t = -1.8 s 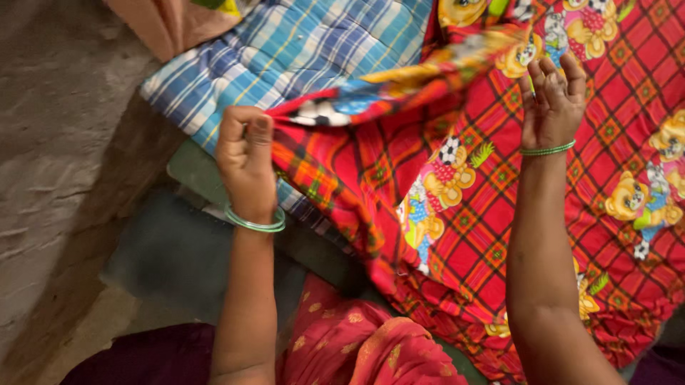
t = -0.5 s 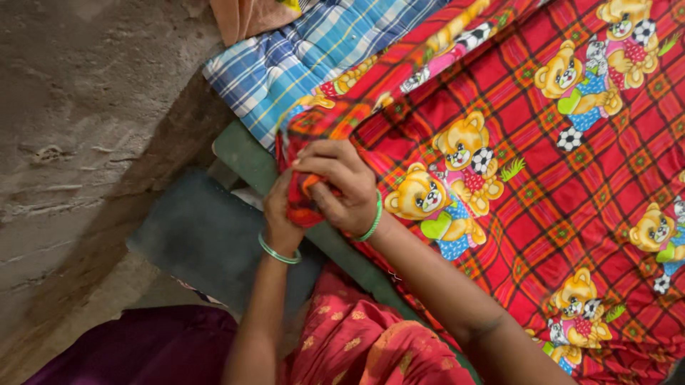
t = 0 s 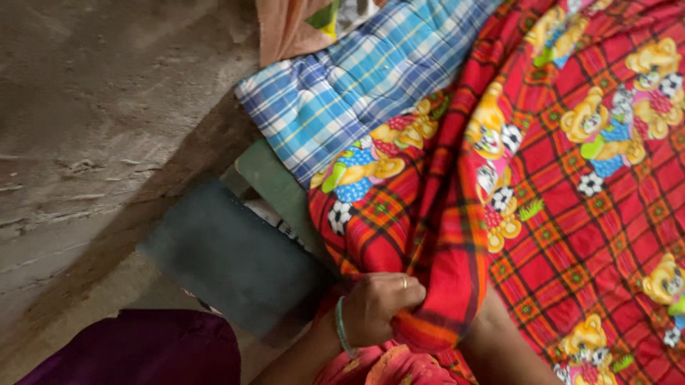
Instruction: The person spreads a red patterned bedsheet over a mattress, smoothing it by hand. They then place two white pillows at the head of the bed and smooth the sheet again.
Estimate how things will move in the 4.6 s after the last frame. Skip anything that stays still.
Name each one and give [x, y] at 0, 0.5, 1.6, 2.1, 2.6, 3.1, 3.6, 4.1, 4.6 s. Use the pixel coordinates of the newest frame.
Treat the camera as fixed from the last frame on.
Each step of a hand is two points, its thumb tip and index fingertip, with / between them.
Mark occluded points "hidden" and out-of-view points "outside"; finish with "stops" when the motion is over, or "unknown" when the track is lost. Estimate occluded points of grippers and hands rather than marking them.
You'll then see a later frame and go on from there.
red plaid teddy bear bedsheet: [535, 171] hidden [481, 107] [495, 89] [523, 79] [542, 93] [482, 82] [495, 43] [481, 28]
left hand: [400, 302]/[414, 286] [156, 121]/[177, 121] [307, 143]/[295, 131] [365, 101]/[355, 78] [364, 101]/[356, 80] [362, 103]/[351, 96] [364, 102]/[354, 87] [362, 101]/[355, 78] [363, 101]/[355, 78]

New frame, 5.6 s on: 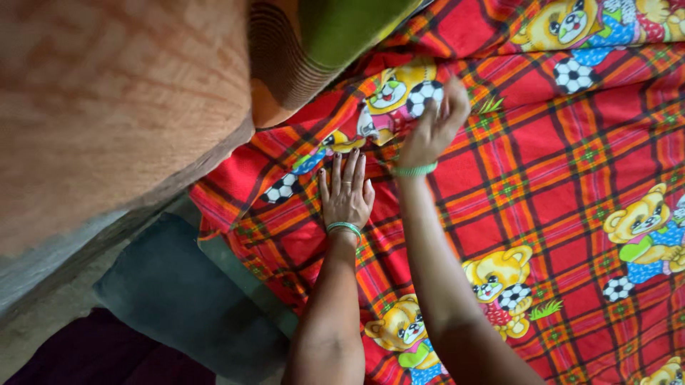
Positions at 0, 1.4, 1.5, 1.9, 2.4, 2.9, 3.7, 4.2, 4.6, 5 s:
red plaid teddy bear bedsheet: [514, 171] [464, 236] [465, 238] [424, 262] [427, 292] [422, 307] [442, 320] [468, 347] [473, 364] [501, 367]
left hand: [367, 181]/[360, 154] [249, 140]/[243, 137] [266, 152]/[256, 136] [300, 256]/[301, 231] [289, 290]/[272, 276] [281, 270]/[277, 265] [259, 284]/[242, 277] outside outside/[420, 384] outside
right hand: [429, 103]/[441, 92] [351, 247]/[355, 214] [353, 246]/[353, 212] [343, 317]/[329, 291] outside outside outside outside outside outside

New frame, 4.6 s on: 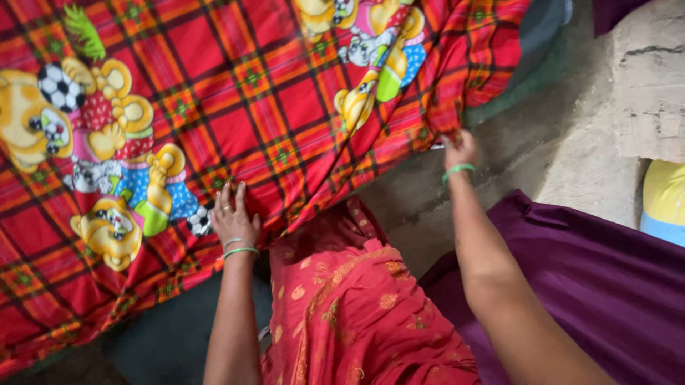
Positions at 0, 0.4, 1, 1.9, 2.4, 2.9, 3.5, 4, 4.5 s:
red plaid teddy bear bedsheet: [236, 107] [225, 74] [256, 57] [286, 46] [325, 26] [320, 21] [300, 20] [322, 22] [302, 32]
left hand: [259, 217]/[241, 184] [265, 211]/[248, 182] [395, 161]/[397, 130] [387, 189]/[389, 177] [405, 186]/[410, 170] [406, 182]/[407, 164] [414, 197]/[418, 183] [424, 207]/[428, 194] [433, 210]/[436, 196]
right hand: [444, 136]/[458, 129] [516, 139]/[528, 127] [470, 123]/[481, 115] [551, 50]/[567, 38] outside [529, 22]/[538, 22] [503, 51]/[516, 47] [523, 10]/[533, 10] [495, 4]/[500, 3]

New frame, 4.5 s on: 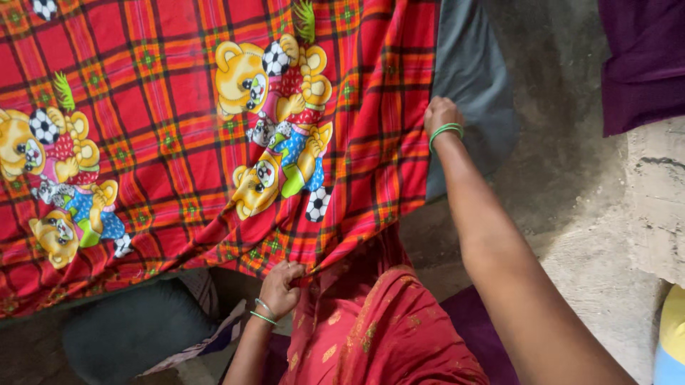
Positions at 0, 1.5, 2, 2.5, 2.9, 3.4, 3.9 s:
red plaid teddy bear bedsheet: [203, 118] [233, 97] [236, 91] [231, 87] [238, 87] [219, 138] [220, 159]
left hand: [293, 289]/[300, 276] [327, 253]/[331, 242] [328, 248]/[329, 243] [325, 252]/[328, 248] [335, 239]/[339, 234] [348, 235]/[349, 225] [187, 249]/[187, 255]
right hand: [430, 105]/[434, 105] [534, 121]/[538, 118] [469, 150]/[485, 142] [449, 125]/[456, 121] [515, 102]/[515, 104] [492, 108]/[497, 94] [304, 224]/[293, 211]

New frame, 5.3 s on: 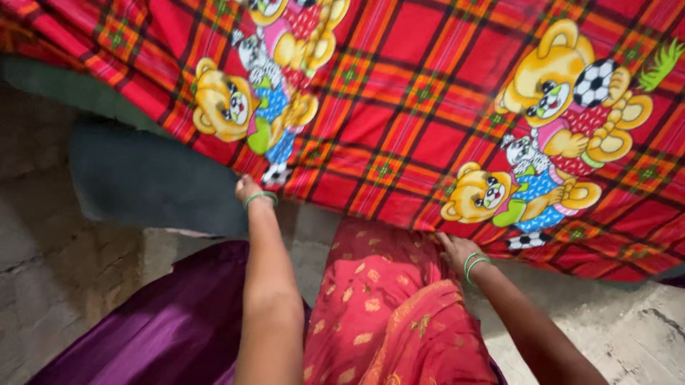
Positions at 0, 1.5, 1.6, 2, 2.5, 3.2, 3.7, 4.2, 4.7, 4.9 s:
red plaid teddy bear bedsheet: [407, 96] [233, 30] [232, 28] [232, 19] [199, 27] outside outside outside outside outside
left hand: [242, 168]/[244, 167] [71, 105]/[73, 108] [74, 128]/[76, 133] [28, 89]/[0, 98] outside [55, 34]/[31, 8] outside [28, 33]/[6, 25] [222, 82]/[209, 52] [289, 102]/[291, 75]
right hand: [442, 258]/[436, 238] [189, 149]/[180, 143] [189, 161]/[180, 156] [203, 173]/[187, 159] [208, 182]/[191, 169] [218, 41]/[211, 9] [222, 43]/[216, 14] [226, 47]/[220, 16] [254, 62]/[244, 32] [332, 79]/[335, 51]

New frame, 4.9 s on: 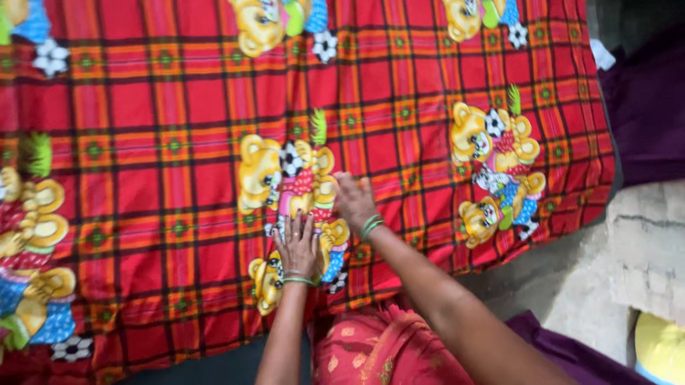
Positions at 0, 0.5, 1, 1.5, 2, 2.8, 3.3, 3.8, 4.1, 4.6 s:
red plaid teddy bear bedsheet: [300, 139] [348, 119] [398, 108] [444, 118] [448, 96] [483, 110] [504, 104] [478, 86] [453, 70] [452, 33]
left hand: [313, 236]/[305, 215] [309, 237]/[303, 214] [396, 208]/[391, 187] [495, 186]/[482, 165] [489, 189]/[478, 172] [568, 116]/[562, 98] [572, 116]/[564, 99] [572, 115]/[565, 99] [570, 117]/[560, 103] [567, 78]/[555, 72]
right hand: [342, 202]/[335, 183] [437, 215]/[455, 194] [455, 218]/[447, 200] [584, 170]/[590, 159] [592, 162]/[580, 169] [580, 154]/[573, 154] [546, 32]/[546, 11] [539, 35]/[534, 16] [541, 35]/[535, 17] [549, 28]/[537, 14]

